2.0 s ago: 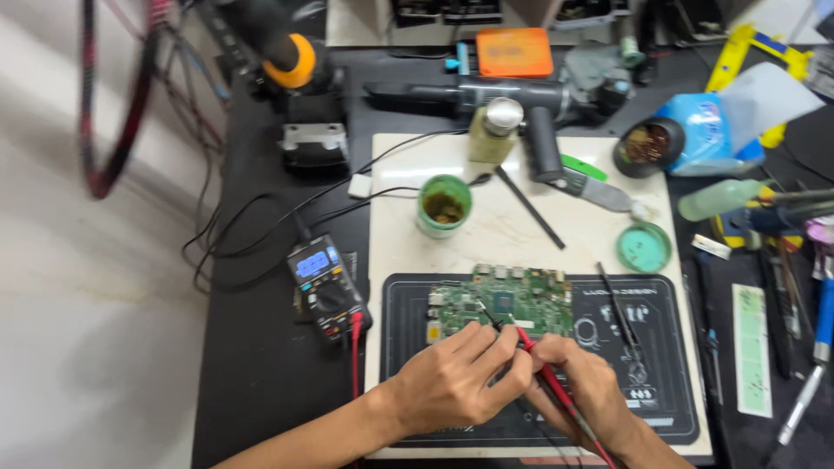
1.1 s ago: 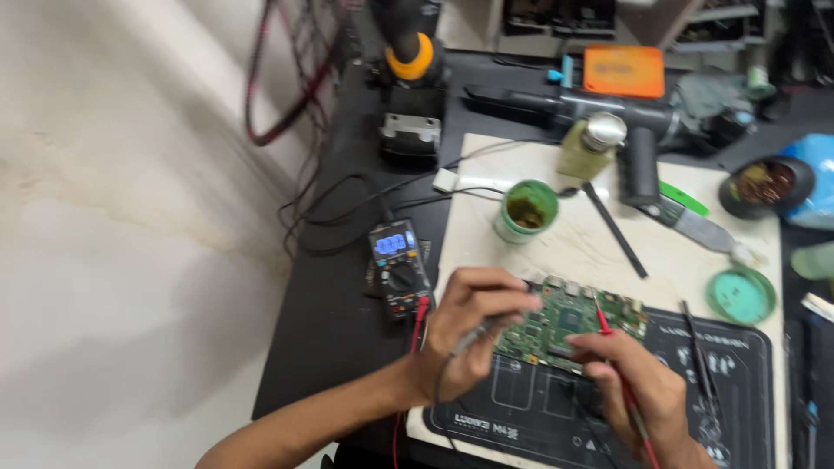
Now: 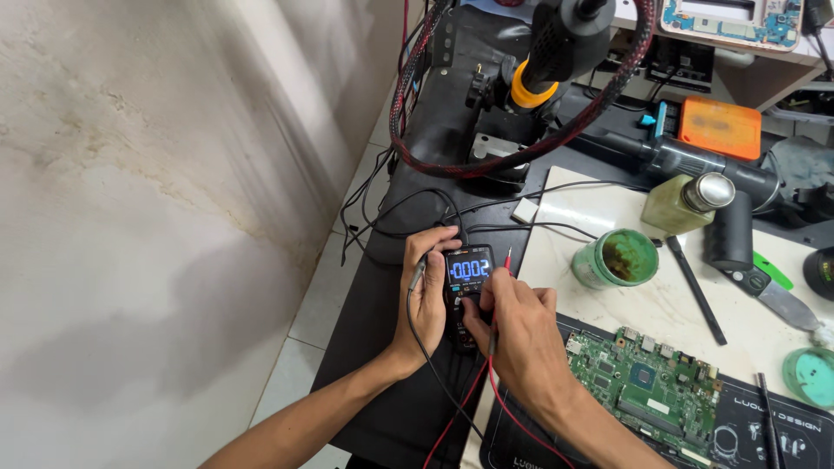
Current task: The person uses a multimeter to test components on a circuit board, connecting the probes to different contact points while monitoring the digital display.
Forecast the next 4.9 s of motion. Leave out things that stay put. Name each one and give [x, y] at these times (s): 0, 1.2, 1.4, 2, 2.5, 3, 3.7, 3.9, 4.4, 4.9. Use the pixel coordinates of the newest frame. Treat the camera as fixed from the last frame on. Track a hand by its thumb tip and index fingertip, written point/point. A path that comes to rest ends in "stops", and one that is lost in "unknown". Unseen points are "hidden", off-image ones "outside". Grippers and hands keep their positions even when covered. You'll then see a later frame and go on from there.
red multimeter probe: [498, 313] [527, 323] [515, 324] [716, 447] outside [824, 460] [814, 459] stops
black multimeter probe: [422, 264] [432, 269] [432, 268] [526, 320] [729, 373] [714, 361] [748, 364] stops
left hand: [436, 254]/[454, 234] [443, 258]/[462, 237] [443, 259]/[462, 238] [560, 314]/[580, 299] [756, 394]/[756, 381] [748, 380]/[751, 367] [771, 383]/[766, 375] stops
right hand: [465, 307]/[489, 298] [513, 336]/[515, 322] [499, 335]/[494, 295] [701, 439]/[710, 410] [793, 448]/[792, 419] [789, 437]/[789, 423] [776, 435]/[786, 430] stops

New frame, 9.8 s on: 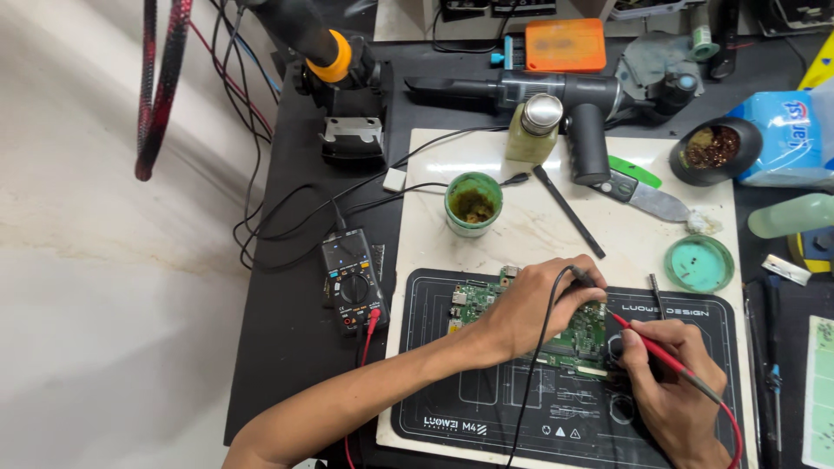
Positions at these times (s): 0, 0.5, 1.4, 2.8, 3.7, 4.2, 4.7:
black multimeter probe: [585, 279] [582, 274] [583, 281] [585, 285] [471, 275] [484, 280] [484, 284]
left hand: [601, 294]/[596, 285] [600, 287]/[600, 282] [598, 297]/[595, 292] [601, 303]/[596, 296] [502, 280]/[506, 270] [509, 287]/[514, 274] [510, 289]/[516, 275]

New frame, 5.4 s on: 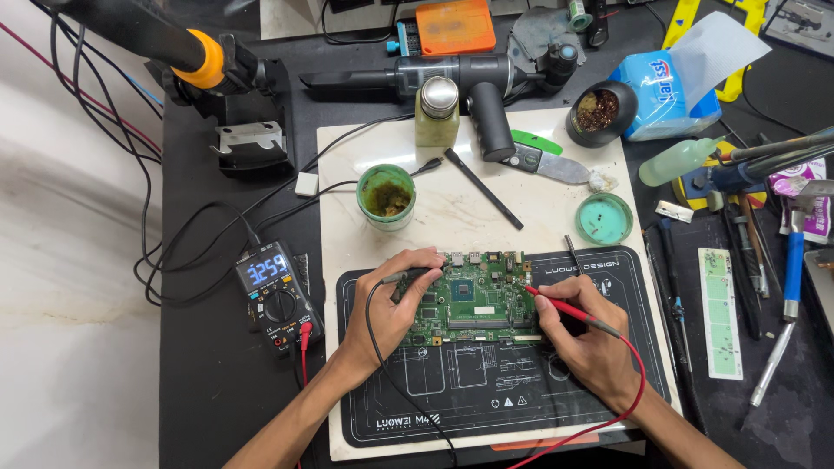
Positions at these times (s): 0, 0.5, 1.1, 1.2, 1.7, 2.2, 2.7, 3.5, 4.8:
red multimeter probe: [572, 311] [571, 311] [569, 310] [569, 309] [570, 312] [558, 304] [555, 305] [550, 305] [544, 297]
black multimeter probe: [409, 274] [409, 274] [409, 273] [409, 273] [410, 271] [452, 279] [454, 283] [455, 282] [380, 287]
left hand: [435, 276]/[440, 264] [434, 275]/[440, 263] [434, 276]/[438, 261] [434, 275]/[437, 262] [435, 274]/[439, 262] [474, 285]/[478, 269] [477, 288]/[477, 273] [477, 289]/[479, 274] [402, 287]/[406, 277]
right hand: [539, 301]/[546, 295] [539, 302]/[547, 296] [539, 301]/[547, 294] [539, 301]/[546, 294] [540, 301]/[546, 293] [529, 300]/[533, 289] [525, 300]/[528, 287] [524, 299]/[526, 285] [521, 291]/[524, 274]

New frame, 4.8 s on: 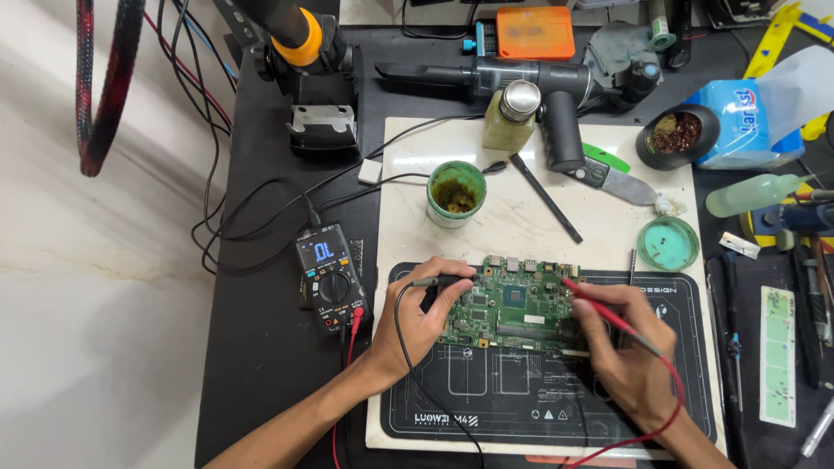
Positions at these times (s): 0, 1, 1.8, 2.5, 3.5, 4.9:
red multimeter probe: [606, 313] [548, 321] [543, 320] [558, 321] [536, 308] [532, 312]
black multimeter probe: [440, 280] [449, 291] [450, 292] [403, 284] [412, 296] [412, 294]
metal tweezers: [632, 276] [627, 300] stops
left hand: [464, 283]/[467, 273] [470, 296]/[470, 282] [471, 297]/[471, 285] [424, 284]/[429, 282] [429, 292]/[431, 292] [429, 293]/[431, 293]
right hand: [581, 304]/[587, 287] [521, 315]/[522, 298] [517, 315]/[519, 302] [530, 309]/[534, 298] [510, 299]/[515, 293] [506, 302]/[512, 296]

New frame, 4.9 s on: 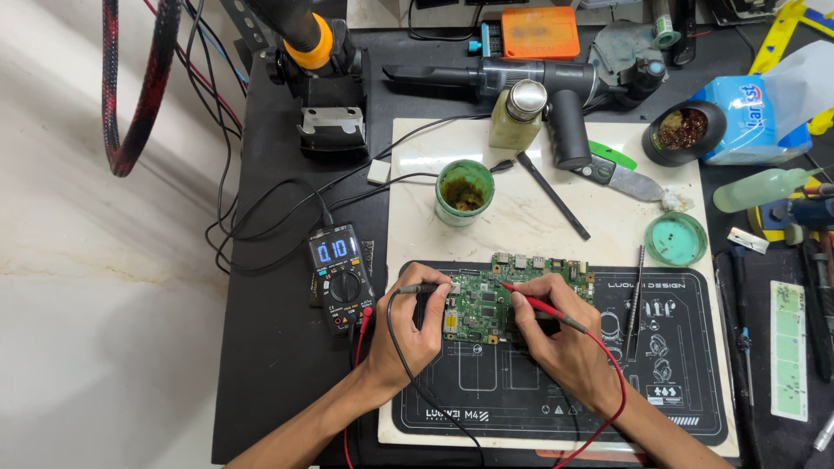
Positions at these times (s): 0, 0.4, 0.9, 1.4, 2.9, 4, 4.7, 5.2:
red multimeter probe: [543, 306] [543, 306] [576, 302] [645, 325] [638, 325] [603, 345] [609, 338] [601, 342]
right hand: [517, 296]/[523, 291] [518, 297]/[524, 292] [547, 292]/[550, 284] [617, 313]/[619, 300] [611, 313]/[610, 300] [579, 327]/[585, 309] [582, 322]/[588, 308] [575, 326]/[582, 309]

